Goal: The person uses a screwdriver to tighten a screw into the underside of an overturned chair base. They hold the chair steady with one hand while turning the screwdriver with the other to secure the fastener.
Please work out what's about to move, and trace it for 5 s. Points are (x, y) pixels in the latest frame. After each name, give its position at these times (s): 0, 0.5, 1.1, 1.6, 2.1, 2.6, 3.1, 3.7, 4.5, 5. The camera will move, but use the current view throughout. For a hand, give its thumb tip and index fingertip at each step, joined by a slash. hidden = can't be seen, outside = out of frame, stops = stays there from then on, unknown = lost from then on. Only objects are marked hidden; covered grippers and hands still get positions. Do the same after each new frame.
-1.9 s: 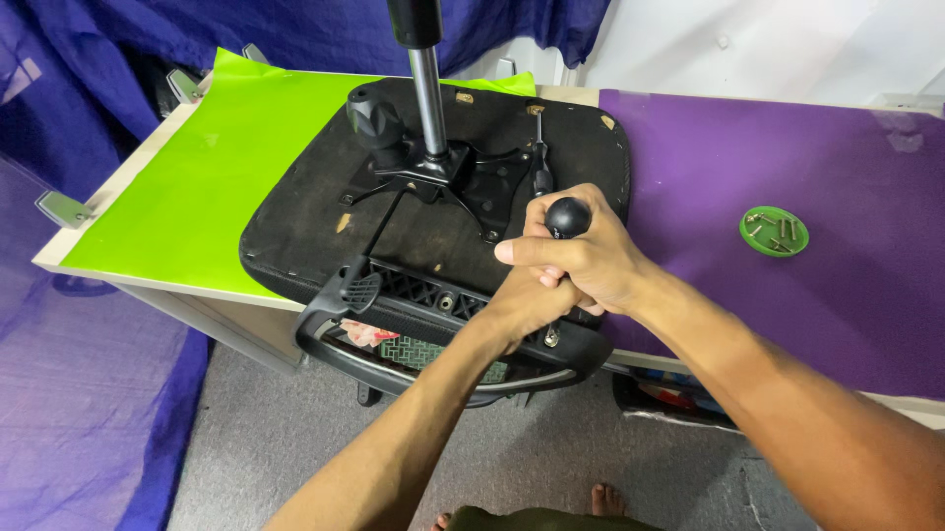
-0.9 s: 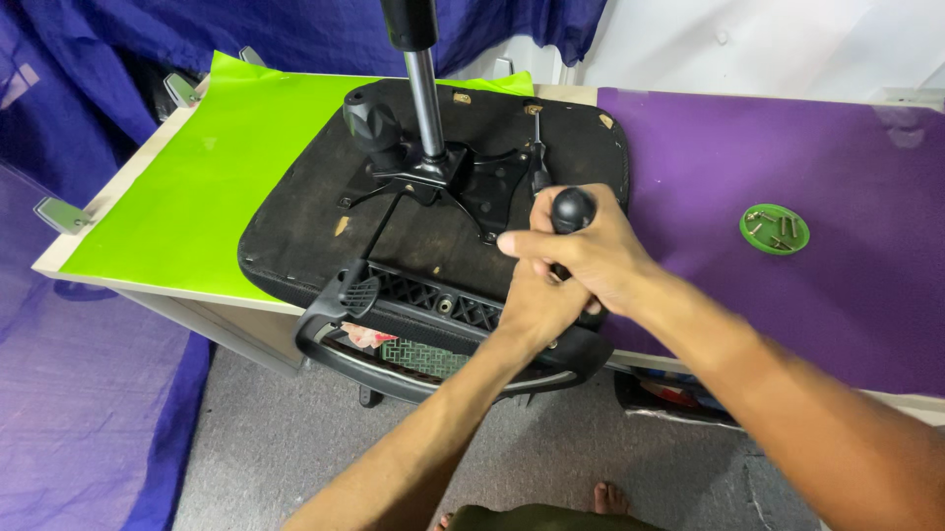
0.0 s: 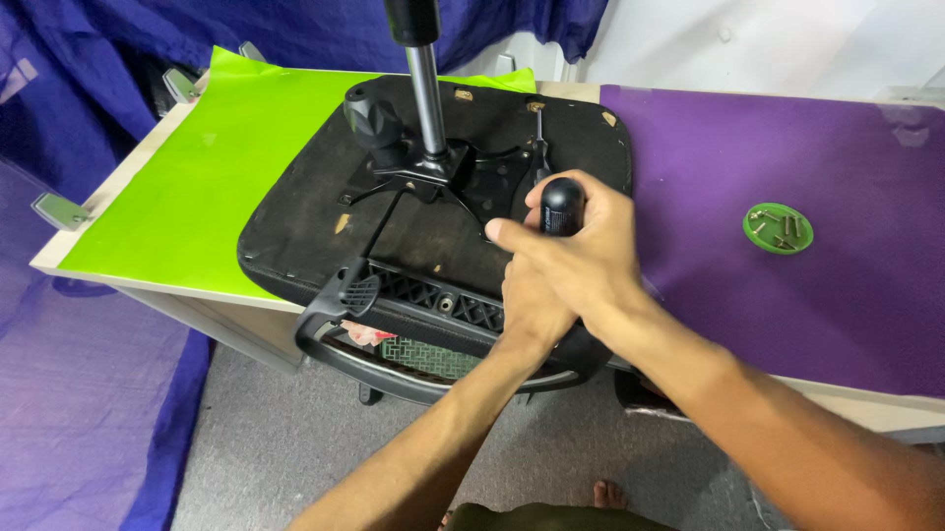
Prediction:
large black-handled screwdriver: (560, 232) (569, 240) (561, 241) (541, 256) (553, 252) (543, 231) (557, 221) (572, 223) (556, 230) (540, 262)
left hand: (593, 264)/(563, 242) (591, 294)/(606, 292) (560, 309)/(565, 291) (578, 309)/(576, 286) (583, 299)/(571, 286) (561, 275)/(546, 279) (576, 264)/(544, 278) (535, 317)/(527, 298) (537, 356)/(535, 317) (533, 372)/(541, 323)
right hand: (496, 223)/(531, 215) (525, 260)/(574, 254) (515, 227)/(537, 198) (527, 286)/(520, 254) (511, 278)/(504, 245) (537, 241)/(539, 202) (550, 228)/(560, 198) (562, 222)/(569, 198) (543, 243)/(558, 213) (532, 296)/(527, 247)

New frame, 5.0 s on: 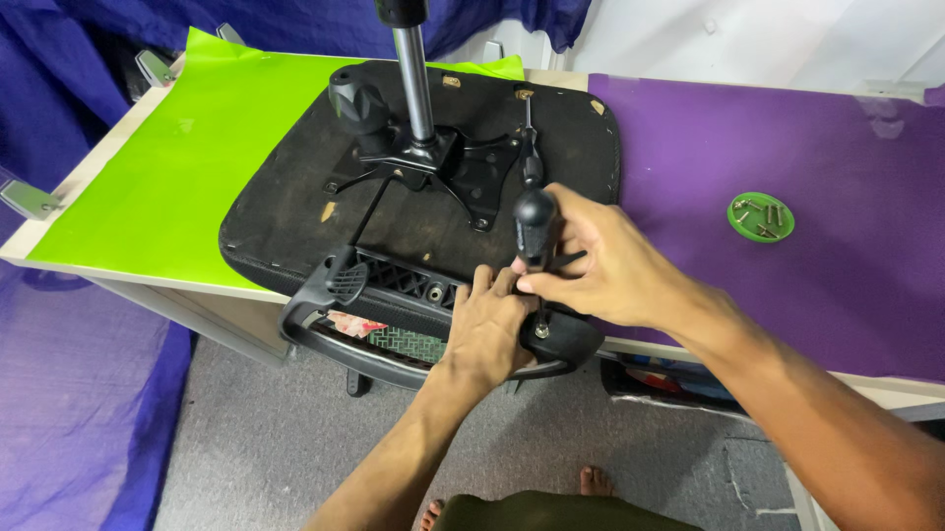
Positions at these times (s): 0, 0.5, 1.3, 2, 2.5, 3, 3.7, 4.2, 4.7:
large black-handled screwdriver: (536, 248) (556, 257) (564, 244) (533, 238) (539, 237) (568, 234) (543, 244) (557, 232) (558, 231)
left hand: (526, 359)/(535, 310) (560, 338)/(556, 308) (551, 315)/(540, 326) (548, 318)/(547, 318) (557, 299)/(557, 296) (570, 300)/(537, 310) (555, 305)/(552, 290) (555, 294)/(549, 291) (536, 350)/(537, 292)
right hand: (528, 282)/(523, 232) (545, 301)/(539, 281) (526, 260)/(563, 265) (475, 251)/(505, 248) (525, 251)/(495, 211) (509, 217)/(555, 234) (482, 251)/(521, 258) (512, 213)/(536, 200) (511, 225)/(560, 235)

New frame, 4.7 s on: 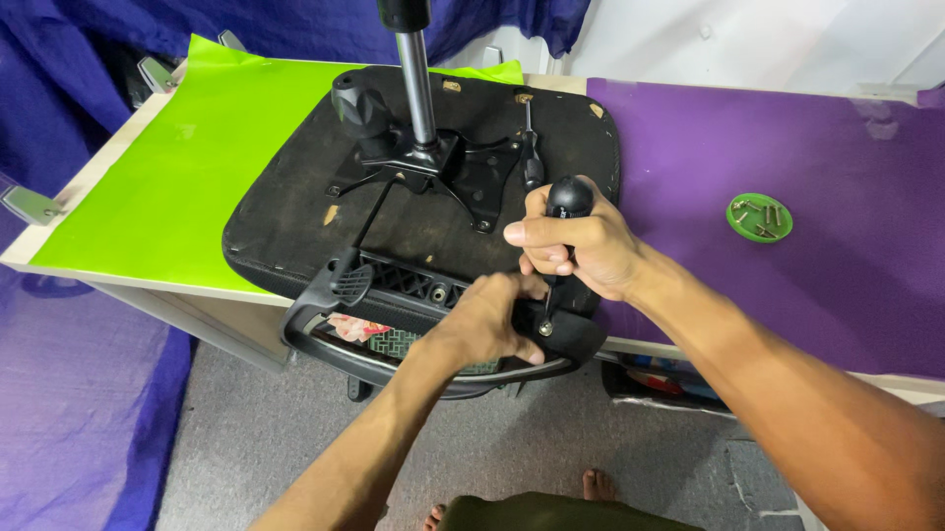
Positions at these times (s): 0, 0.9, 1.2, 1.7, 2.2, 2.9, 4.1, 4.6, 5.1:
large black-handled screwdriver: (563, 236) (613, 302) (611, 323) (604, 319) (586, 297) (574, 243) (571, 250) (571, 248) (563, 245)
left hand: (540, 354)/(540, 297) (533, 366)/(536, 306) (533, 367)/(538, 309) (532, 368)/(539, 309) (540, 363)/(545, 311) (563, 297)/(566, 275) (572, 307)/(551, 302) (567, 301)/(528, 305) (582, 286)/(580, 280)
right hand: (516, 230)/(564, 239) (548, 322)/(560, 320) (547, 327)/(563, 322) (553, 328)/(556, 311) (535, 332)/(522, 313) (527, 224)/(557, 241) (518, 227)/(557, 262) (521, 209)/(551, 248) (521, 240)/(539, 266)

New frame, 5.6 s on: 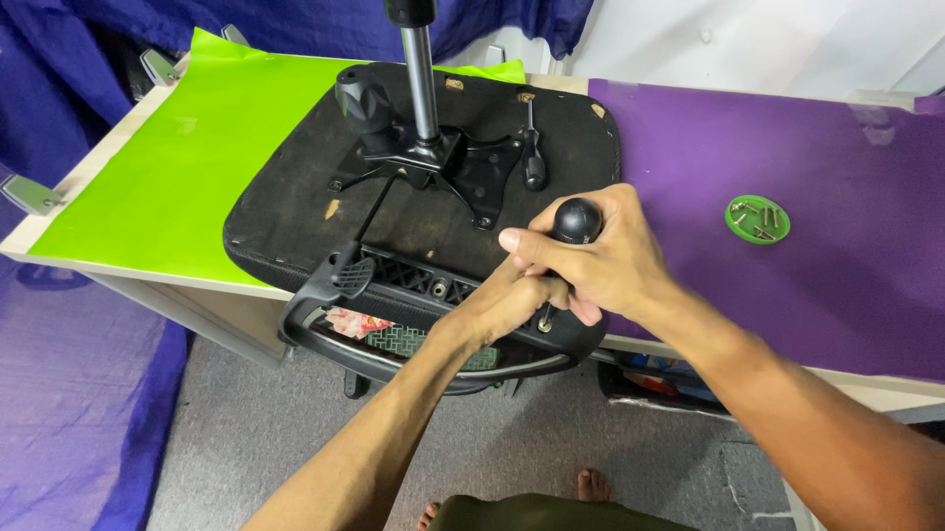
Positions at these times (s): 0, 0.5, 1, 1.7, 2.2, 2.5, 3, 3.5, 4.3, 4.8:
large black-handled screwdriver: (569, 249) (574, 245) (579, 242) (577, 244) (555, 237) (562, 239) (558, 233) (554, 232) (558, 246) (569, 235)
left hand: (566, 297)/(587, 297) (574, 296)/(578, 255) (580, 281)/(589, 254) (585, 271)/(587, 234) (577, 274)/(587, 262) (582, 267)/(581, 259) (587, 262)/(573, 230) (586, 256)/(574, 238) (575, 284)/(586, 283) (593, 271)/(587, 262)
right hand: (511, 237)/(520, 244) (524, 208)/(540, 248) (529, 202)/(547, 244) (519, 212)/(545, 227) (501, 233)/(541, 263) (492, 216)/(540, 242) (493, 224)/(536, 218) (493, 225)/(530, 223) (500, 267)/(549, 265) (502, 216)/(538, 246)

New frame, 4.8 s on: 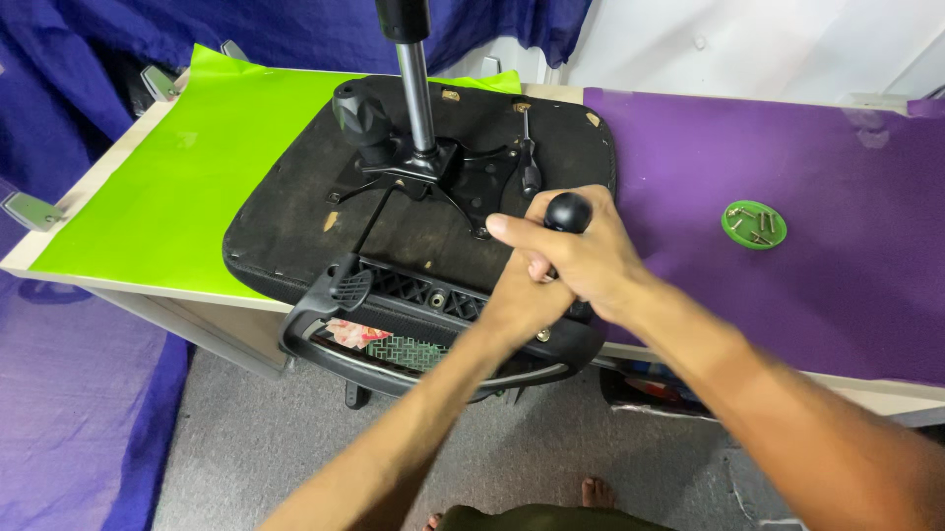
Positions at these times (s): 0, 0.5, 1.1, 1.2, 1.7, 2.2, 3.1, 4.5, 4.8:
left hand: (587, 278)/(581, 269) (581, 266)/(568, 252) (579, 265)/(569, 256) (579, 287)/(576, 279) (577, 264)/(559, 259) (586, 262)/(565, 237) (583, 261)/(567, 246) (576, 259)/(561, 239) (579, 289)/(582, 285)
right hand: (494, 226)/(530, 255) (492, 225)/(537, 242) (490, 230)/(535, 240) (489, 247)/(538, 255) (492, 231)/(537, 241) (502, 224)/(529, 216) (486, 237)/(526, 237) (480, 240)/(525, 237) (501, 255)/(555, 254)

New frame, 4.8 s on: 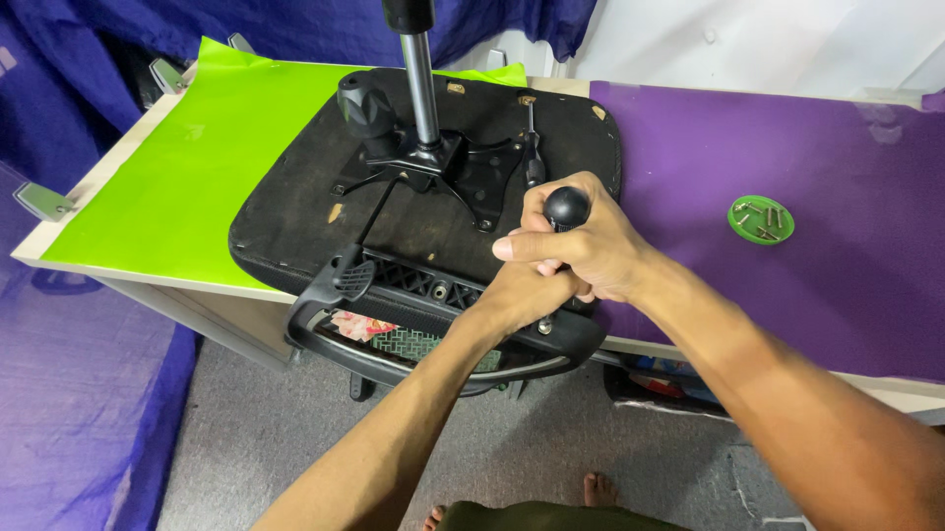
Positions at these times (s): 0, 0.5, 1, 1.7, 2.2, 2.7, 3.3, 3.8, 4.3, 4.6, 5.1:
left hand: (583, 284)/(587, 280) (595, 266)/(586, 250) (587, 261)/(569, 240) (587, 260)/(574, 243) (587, 283)/(590, 278) (606, 269)/(595, 247) (588, 258)/(566, 232) (590, 280)/(600, 286) (591, 275)/(585, 268) (596, 279)/(600, 286) (592, 276)/(594, 265)
right hand: (505, 248)/(559, 247) (498, 244)/(548, 251) (503, 219)/(537, 226) (506, 229)/(542, 232) (516, 246)/(562, 257) (520, 221)/(552, 251) (490, 237)/(532, 216) (505, 255)/(556, 255) (498, 242)/(555, 251) (508, 251)/(552, 253) (507, 233)/(562, 247)

